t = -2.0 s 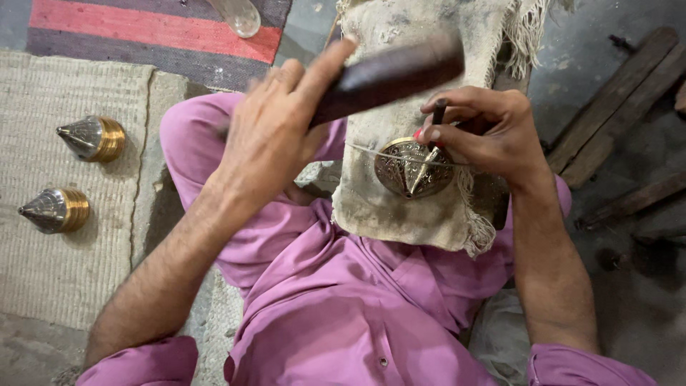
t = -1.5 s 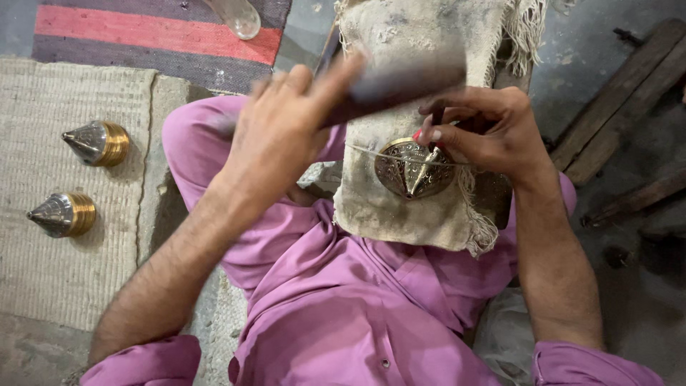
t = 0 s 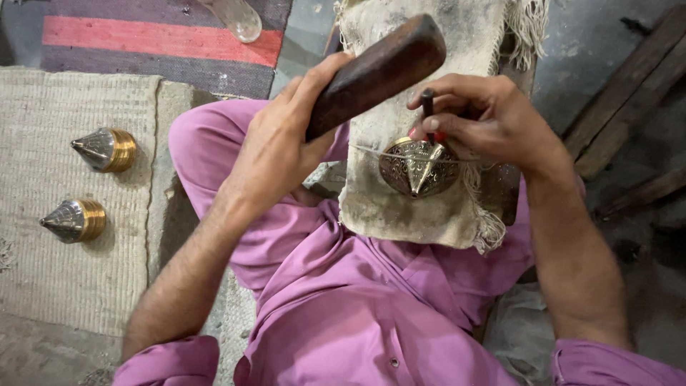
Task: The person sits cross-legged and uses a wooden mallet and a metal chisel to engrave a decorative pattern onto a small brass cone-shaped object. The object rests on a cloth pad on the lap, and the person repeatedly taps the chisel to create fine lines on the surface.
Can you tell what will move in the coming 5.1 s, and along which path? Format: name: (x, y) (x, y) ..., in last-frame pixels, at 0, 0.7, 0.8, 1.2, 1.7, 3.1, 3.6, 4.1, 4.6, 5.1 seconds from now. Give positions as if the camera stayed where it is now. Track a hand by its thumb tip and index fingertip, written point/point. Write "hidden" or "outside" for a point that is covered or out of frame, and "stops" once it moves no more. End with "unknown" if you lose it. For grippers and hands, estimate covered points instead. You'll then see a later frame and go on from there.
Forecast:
dark wooden mallet: (348, 91) (332, 110) (333, 106) (320, 103) (300, 152) (343, 170) (363, 170) (337, 148) (350, 151) (336, 144)
small metal chisel: (429, 115) (424, 125) (424, 124) (428, 121) (518, 158) (413, 133) (418, 135) (421, 136) stops
left hand: (333, 131)/(341, 54) (325, 125)/(332, 62) (325, 140)/(331, 69) (300, 129)/(312, 66) (384, 188)/(391, 123) (347, 192)/(337, 158) (377, 196)/(362, 156) (355, 170)/(332, 122) (347, 174)/(337, 114) (347, 164)/(331, 108)
right hand: (430, 126)/(417, 105) (426, 136)/(410, 113) (425, 137)/(409, 115) (428, 130)/(423, 116) (510, 165)/(507, 142) (417, 141)/(400, 122) (423, 147)/(410, 122) (422, 150)/(411, 123) (419, 153)/(407, 130) (426, 152)/(413, 132)

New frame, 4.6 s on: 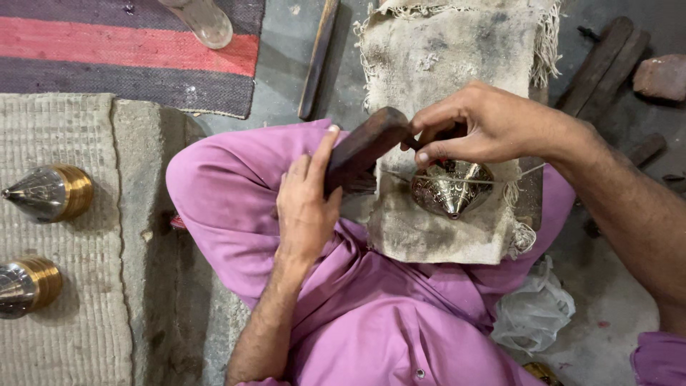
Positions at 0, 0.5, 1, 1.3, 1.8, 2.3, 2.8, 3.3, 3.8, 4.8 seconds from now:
dark wooden mallet: (343, 164) (331, 159) (348, 161) (333, 152) (342, 153) (343, 159) (313, 173) (329, 152) (352, 123) (349, 121)
small metal chisel: (418, 149) (418, 149) (423, 148) (425, 147) (429, 139) (426, 143) (460, 149) (437, 137) (429, 132) (434, 136)
left hand: (339, 187)/(330, 128) (340, 177)/(327, 124) (341, 182)/(335, 125) (343, 174)/(327, 115) (356, 172)/(330, 120) (333, 191)/(332, 132) (333, 191)/(303, 147) (338, 180)/(321, 123) (337, 147)/(353, 72) (328, 140)/(357, 67)
right hand: (420, 164)/(402, 140) (426, 162)/(407, 141) (427, 163)/(410, 148) (431, 161)/(413, 146) (434, 150)/(415, 137) (436, 148)/(418, 134) (463, 162)/(448, 144) (436, 153)/(426, 131) (426, 148)/(422, 130) (432, 151)/(426, 133)

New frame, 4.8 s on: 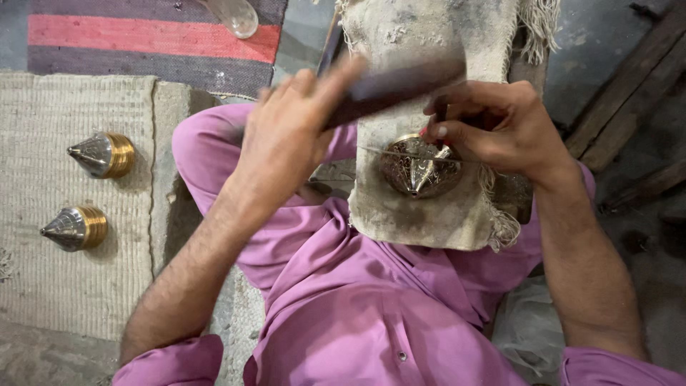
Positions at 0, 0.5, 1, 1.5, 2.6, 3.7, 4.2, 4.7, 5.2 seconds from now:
dark wooden mallet: (348, 102) (347, 97) (352, 94) (348, 99) (345, 105) (326, 103) (322, 143) (317, 157) (317, 157)
small metal chisel: (441, 121) (443, 124) (444, 121) (444, 122) (438, 122) (430, 122) (513, 164) (517, 150) (528, 159)
left hand: (332, 121)/(352, 47) (334, 104)/(359, 50) (337, 111)/(359, 48) (339, 114)/(357, 39) (326, 120)/(347, 48) (309, 119)/(330, 59) (343, 168)/(328, 100) (435, 194)/(457, 133) (456, 180)/(409, 125)
right hand: (437, 137)/(433, 118) (442, 134)/(435, 116) (443, 133)/(437, 115) (443, 128)/(435, 115) (436, 130)/(430, 117) (434, 134)/(429, 115) (505, 175)/(504, 154) (512, 163)/(510, 142) (530, 171)/(522, 153)

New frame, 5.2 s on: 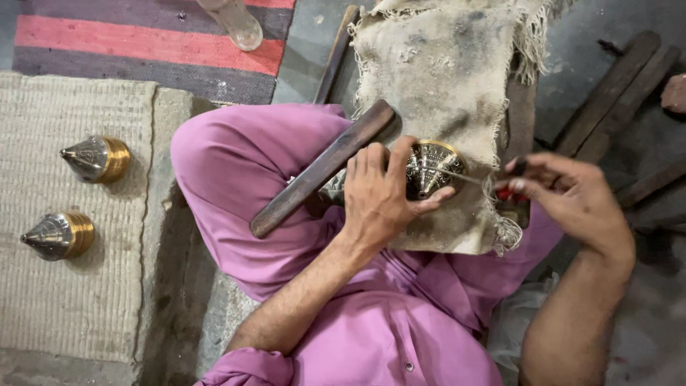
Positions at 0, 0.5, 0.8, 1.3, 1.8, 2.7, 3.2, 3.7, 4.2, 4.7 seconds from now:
dark wooden mallet: (323, 168) (332, 158) (336, 168) (344, 148) (341, 126) (344, 123) (340, 123) (344, 122) (334, 119) (323, 121)
small metal chisel: (516, 174) (443, 129) (435, 137) (432, 140) (428, 141) (429, 146) (430, 144) (432, 146) (430, 140) (463, 130)
left hand: (451, 192)/(408, 138) (346, 179)/(324, 134) (346, 201)/(331, 172) (351, 171)/(340, 121) (333, 163)/(341, 96) (336, 151)/(336, 87) (330, 147)/(337, 89) (334, 148)/(340, 81) (343, 156)/(333, 98) (321, 154)/(319, 90)
right hand: (517, 185)/(509, 168) (440, 144)/(431, 125) (434, 147)/(421, 129) (436, 152)/(422, 134) (432, 154)/(421, 138) (433, 159)/(421, 145) (434, 157)/(418, 141) (435, 158)/(419, 146) (432, 152)/(417, 140) (452, 138)/(447, 128)

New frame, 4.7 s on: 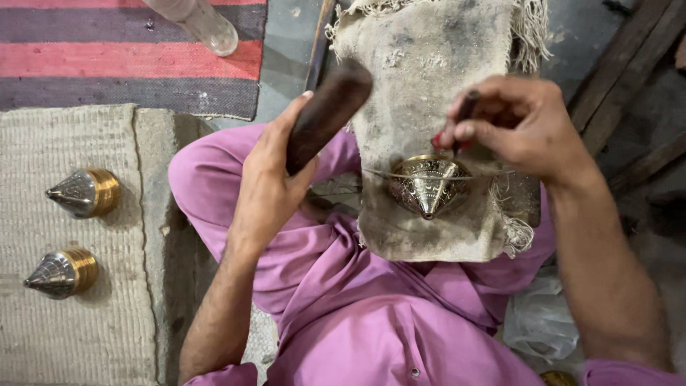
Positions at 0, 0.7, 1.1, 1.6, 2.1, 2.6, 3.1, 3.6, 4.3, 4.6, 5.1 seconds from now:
dark wooden mallet: (313, 131) (338, 117) (349, 115) (340, 122) (358, 115) (364, 101) (346, 110) (349, 110) (307, 109) (303, 176) (305, 188)
small metal chisel: (463, 121) (449, 138) (447, 136) (441, 144) (440, 144) (439, 141) (438, 139) (433, 140) (461, 112) (466, 134) (472, 108)
left hand: (316, 160)/(305, 95) (324, 154)/(334, 74) (323, 139)/(358, 64) (324, 132)/(363, 71) (327, 123)/(371, 62) (333, 125)/(370, 58) (319, 116)/(363, 61) (331, 126)/(360, 48) (294, 145)/(299, 79) (310, 197)/(306, 142) (423, 215)/(454, 157)
right hand: (452, 131)/(445, 121) (444, 148)/(440, 128) (440, 150)/(440, 132) (437, 155)/(434, 135) (435, 155)/(432, 136) (438, 154)/(432, 136) (436, 151)/(430, 138) (433, 145)/(428, 134) (460, 120)/(452, 118) (439, 167)/(456, 140) (450, 111)/(471, 104)

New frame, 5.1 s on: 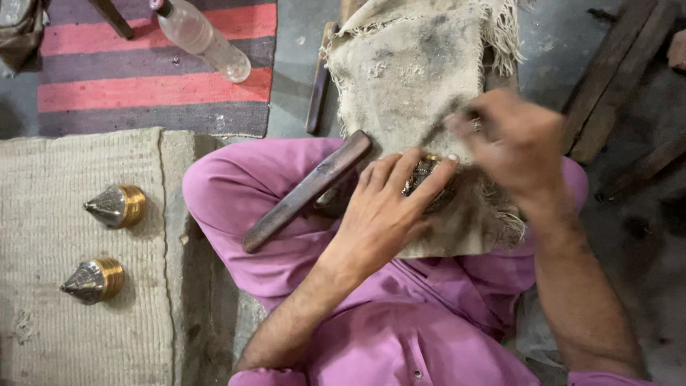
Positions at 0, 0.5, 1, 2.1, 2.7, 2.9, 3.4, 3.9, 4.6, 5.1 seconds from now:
dark wooden mallet: (308, 191) (308, 191) (308, 191) (351, 187) (341, 167) (337, 156) (337, 149) (325, 141) (338, 144) (334, 141)
small metal chisel: (467, 116) (474, 173) (520, 131) (431, 148) (425, 144) (424, 143) (423, 144) (423, 147) stops
left hand: (427, 220)/(450, 161) (434, 199)/(387, 144) (450, 210)/(404, 140) (374, 213)/(356, 193) (362, 193)/(341, 154) (354, 180)/(334, 130) (342, 179)/(333, 116) (338, 176)/(332, 118) (337, 164)/(336, 111) (336, 163)/(331, 107)
right hand: (446, 120)/(466, 113) (462, 178)/(457, 156) (515, 136)/(509, 127) (437, 156)/(416, 136) (433, 154)/(414, 129) (430, 155)/(414, 131) (425, 160)/(413, 138) (429, 161)/(414, 144) stops

